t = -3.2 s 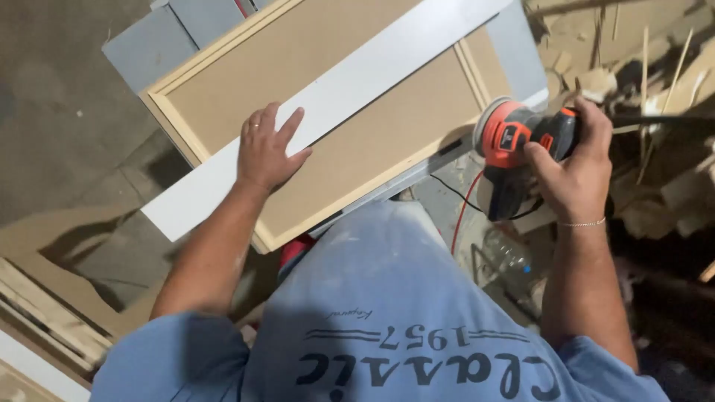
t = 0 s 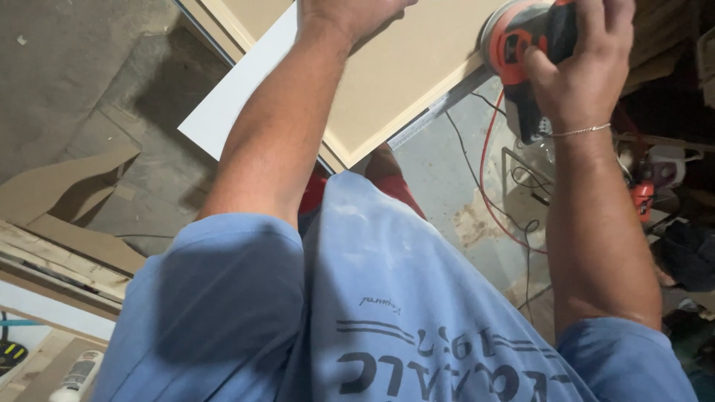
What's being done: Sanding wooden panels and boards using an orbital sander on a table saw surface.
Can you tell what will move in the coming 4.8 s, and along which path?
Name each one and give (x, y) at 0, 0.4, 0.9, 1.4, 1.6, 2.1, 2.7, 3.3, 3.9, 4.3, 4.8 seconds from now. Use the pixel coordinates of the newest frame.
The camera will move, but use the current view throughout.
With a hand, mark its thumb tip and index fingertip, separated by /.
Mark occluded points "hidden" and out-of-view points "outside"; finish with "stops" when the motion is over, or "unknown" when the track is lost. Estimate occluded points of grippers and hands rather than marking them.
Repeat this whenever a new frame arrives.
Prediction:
orange and black orbital sander: (530, 47) (461, 101) (526, 48) (567, 26) (547, 39) (438, 102) (362, 166) (314, 176) (317, 187) (383, 150) (377, 158)
right hand: (532, 53)/outside (454, 123)/(472, 72) (519, 59)/outside (575, 32)/outside (548, 48)/(584, 0) (438, 126)/(453, 75) (382, 191)/(353, 166) (322, 197)/(302, 171) (319, 211)/(306, 183) (385, 168)/(395, 129) (387, 179)/(385, 140)

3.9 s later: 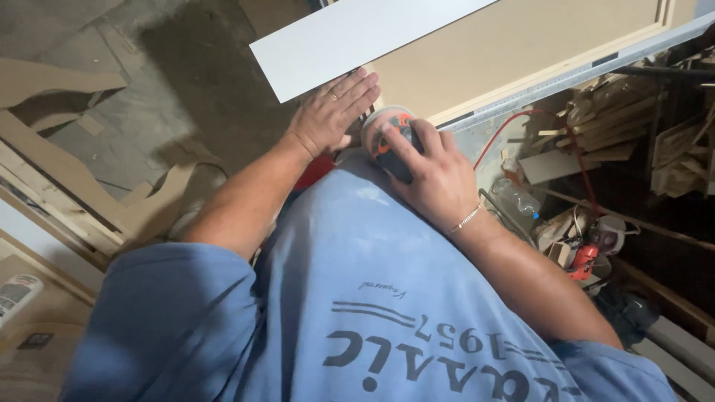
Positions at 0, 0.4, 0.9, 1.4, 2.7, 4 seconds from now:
orange and black orbital sander: (392, 138) (454, 125) (446, 131) (461, 122) (446, 127) (564, 73)
left hand: (360, 127)/(378, 89) (368, 144)/(380, 89) (368, 143)/(383, 89) (390, 144)/(382, 85) (404, 138)/(383, 83) (476, 119)/(489, 63)
right hand: (382, 164)/(386, 130) (448, 144)/(475, 106) (445, 155)/(463, 114) (464, 154)/(475, 103) (441, 161)/(449, 109) (549, 100)/(594, 45)

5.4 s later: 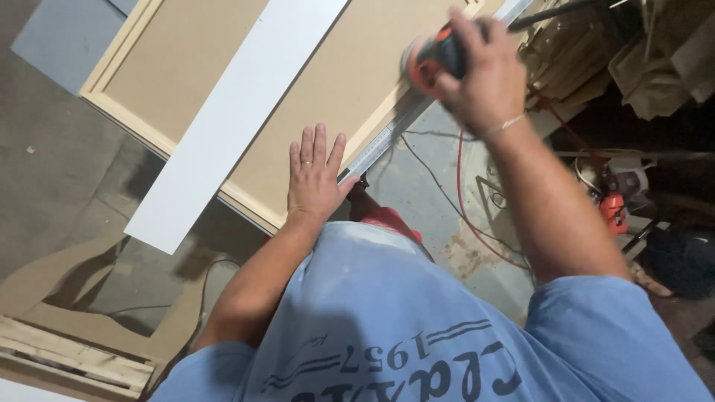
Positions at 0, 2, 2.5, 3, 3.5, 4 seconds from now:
orange and black orbital sander: (440, 60) (488, 14) (436, 76) (459, 45) (476, 6) (478, 5)
right hand: (435, 79)/(452, 16) outside (425, 103)/(438, 36) (447, 71)/(471, 1) outside outside

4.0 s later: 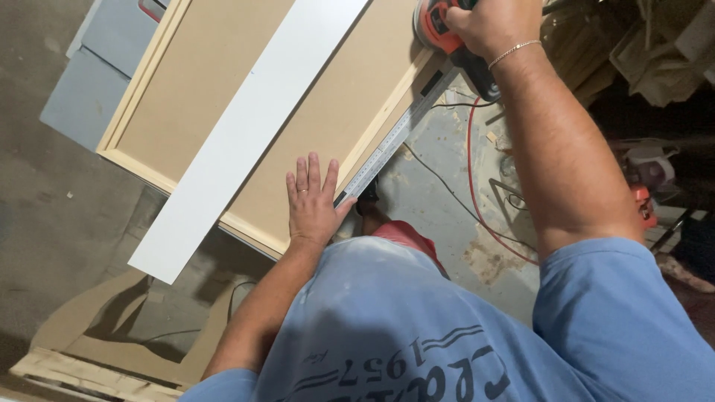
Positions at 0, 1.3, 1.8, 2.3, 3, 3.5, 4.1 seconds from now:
orange and black orbital sander: (447, 25) (451, 36) (450, 34) (450, 31) (384, 126) (451, 40) (379, 132)
right hand: (455, 11)/(477, 5) (459, 30)/(484, 13) unknown

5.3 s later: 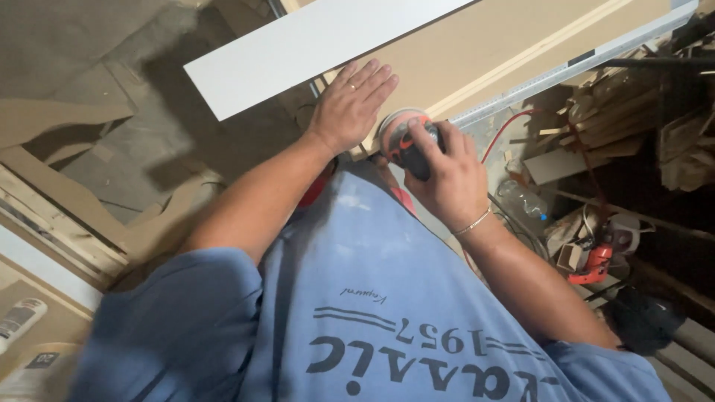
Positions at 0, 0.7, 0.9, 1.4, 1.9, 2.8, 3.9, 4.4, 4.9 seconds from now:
orange and black orbital sander: (410, 141) (382, 162) (391, 164) (424, 139) (397, 151) (587, 109) outside (693, 43) (686, 35)
long white board: (352, 25) (352, 25) (352, 25) (352, 25) (352, 25) (352, 25) (352, 25) (352, 25) outside
left hand: (379, 100)/(396, 78) (376, 101)/(396, 78) (377, 102)/(398, 79) (378, 106)/(399, 79) (381, 109)/(398, 81) (388, 112)/(400, 90) (442, 129)/(454, 96) (452, 118)/(467, 101) (463, 59)/outside
right hand: (417, 173)/(411, 125) (393, 192)/(381, 149) (403, 194)/(390, 151) (424, 156)/(439, 117) (409, 188)/(400, 143) (592, 117)/(650, 69) outside (701, 54)/outside unknown

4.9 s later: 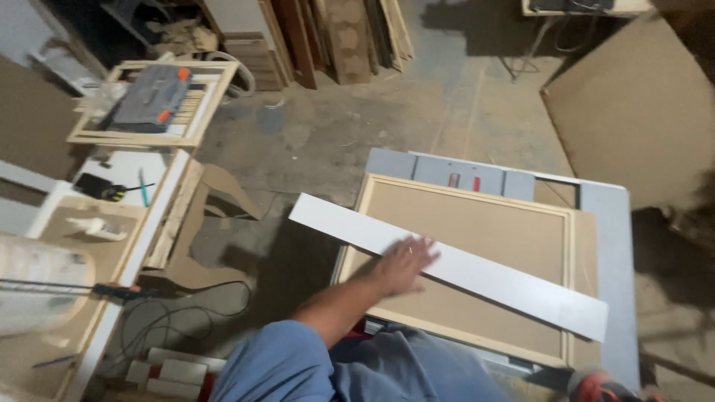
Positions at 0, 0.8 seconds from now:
orange and black orbital sander: (583, 384) (529, 327)
long white board: (445, 264) (437, 244)
left hand: (423, 290)/(439, 254) (447, 270)/(453, 234)

